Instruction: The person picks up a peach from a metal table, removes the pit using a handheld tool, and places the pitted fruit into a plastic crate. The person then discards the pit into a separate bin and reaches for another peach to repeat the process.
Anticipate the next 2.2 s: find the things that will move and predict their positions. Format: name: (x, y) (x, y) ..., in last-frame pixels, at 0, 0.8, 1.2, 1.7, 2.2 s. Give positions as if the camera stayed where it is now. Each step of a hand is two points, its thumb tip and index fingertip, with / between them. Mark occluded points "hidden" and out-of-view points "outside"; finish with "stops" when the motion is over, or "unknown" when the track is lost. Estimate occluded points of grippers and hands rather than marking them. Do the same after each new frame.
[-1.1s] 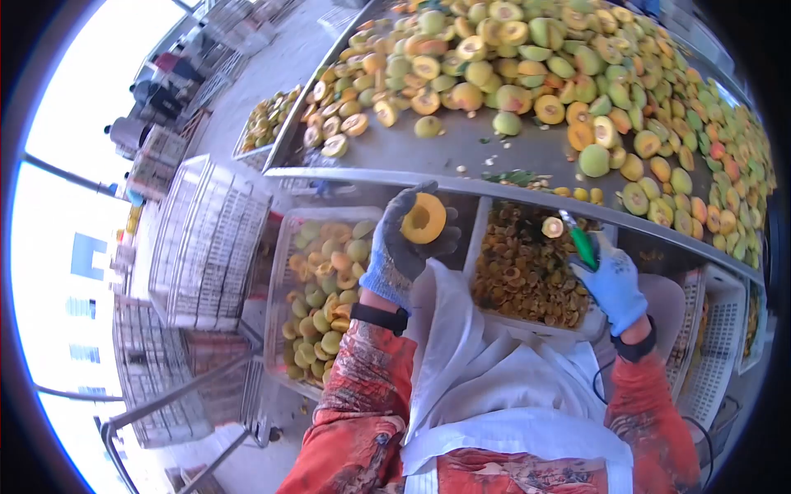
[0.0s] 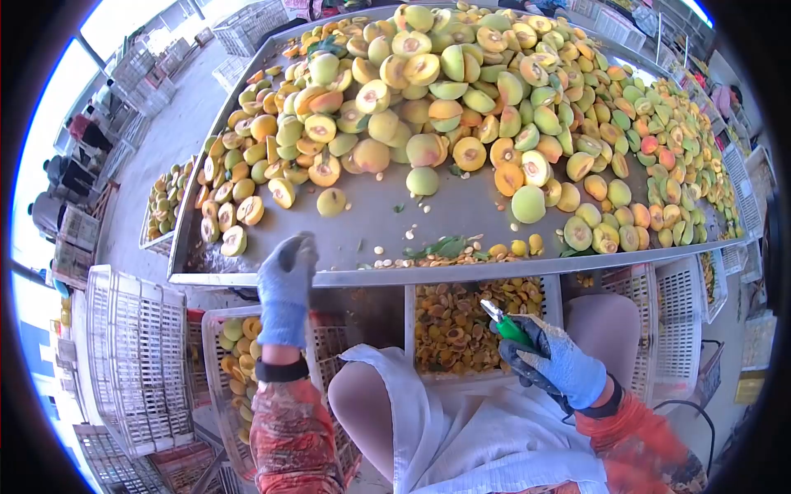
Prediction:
green-handled pitting tool: (508, 326) (509, 326) (482, 385) (483, 395) (484, 400)
green-yellow peach half with pit: (423, 182) (473, 310) (456, 369) (457, 394) (459, 401)
left hand: (305, 252)/(305, 240) (448, 287)/(472, 267) (438, 350)/(438, 322) (435, 383)/(439, 347) (428, 396)/(426, 362)
right hand: (511, 360)/(502, 330) (511, 354)/(523, 305) (484, 415)/(484, 376) (487, 425)/(489, 389) (485, 423)/(477, 399)

